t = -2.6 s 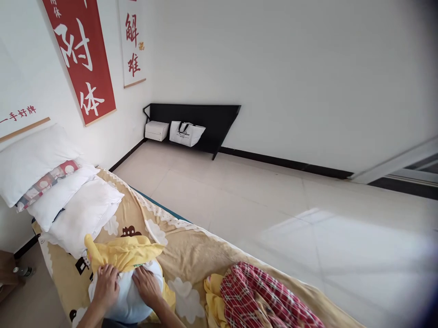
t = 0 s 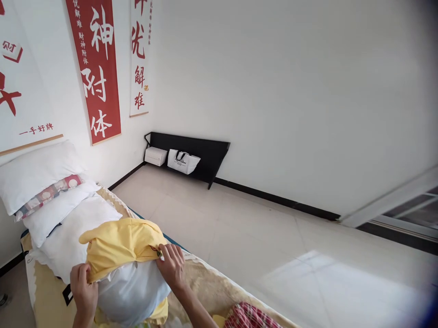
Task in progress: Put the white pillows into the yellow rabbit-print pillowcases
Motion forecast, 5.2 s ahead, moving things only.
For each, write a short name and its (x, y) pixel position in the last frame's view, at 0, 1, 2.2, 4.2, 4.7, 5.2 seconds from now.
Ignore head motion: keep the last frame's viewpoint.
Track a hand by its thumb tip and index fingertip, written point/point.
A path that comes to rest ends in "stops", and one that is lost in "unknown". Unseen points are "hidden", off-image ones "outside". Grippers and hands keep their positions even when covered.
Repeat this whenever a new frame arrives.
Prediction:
white pillow: (132, 287) (143, 312) (133, 315) (131, 306) (134, 301) (125, 317)
yellow rabbit-print pillowcase: (125, 242) (139, 263) (145, 268) (140, 277) (141, 267) (136, 284)
left hand: (86, 272)/(92, 268) (104, 282)/(112, 288) (93, 273)/(103, 269) (81, 299)/(85, 303) unknown
right hand: (162, 252)/(155, 251) (173, 286)/(160, 265) (177, 288)/(165, 271) (186, 310)/(179, 306) (188, 302)/(181, 301) (171, 304)/(167, 297)

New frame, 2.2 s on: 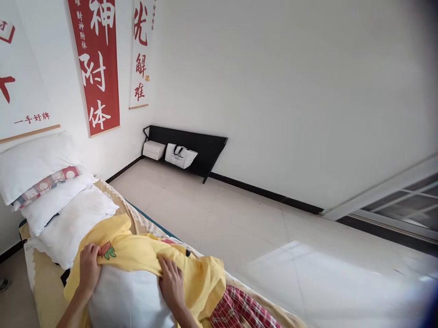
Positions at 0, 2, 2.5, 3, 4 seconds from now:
white pillow: (129, 297) (127, 289) (129, 285) (120, 299) (111, 288)
yellow rabbit-print pillowcase: (140, 255) (135, 263) (137, 255) (132, 270) (126, 302)
left hand: (91, 260)/(100, 257) (79, 284)/(83, 288) unknown
right hand: (170, 273)/(160, 258) (178, 293)/(171, 289) (180, 285)/(174, 284) (163, 288)/(161, 281) (160, 264)/(155, 255)

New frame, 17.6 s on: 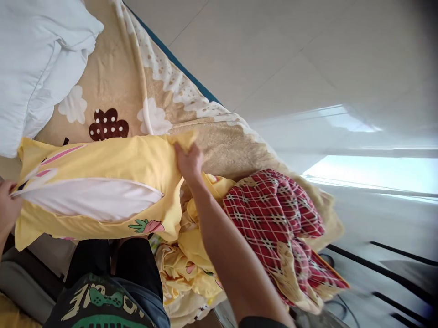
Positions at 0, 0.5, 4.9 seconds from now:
white pillow: (92, 198) hidden (99, 191)
yellow rabbit-print pillowcase: (103, 180) hidden (112, 174)
right hand: (184, 140)/(186, 145) (174, 162)/(183, 147) (187, 197)/(186, 207)

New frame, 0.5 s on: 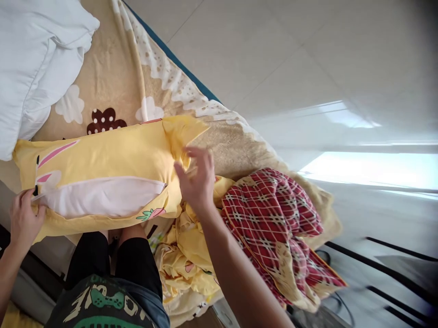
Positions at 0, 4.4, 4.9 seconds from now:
white pillow: hidden (97, 191) (101, 208)
right hand: (172, 163)/(181, 148) (186, 196)/(185, 207) (177, 192)/(170, 191)

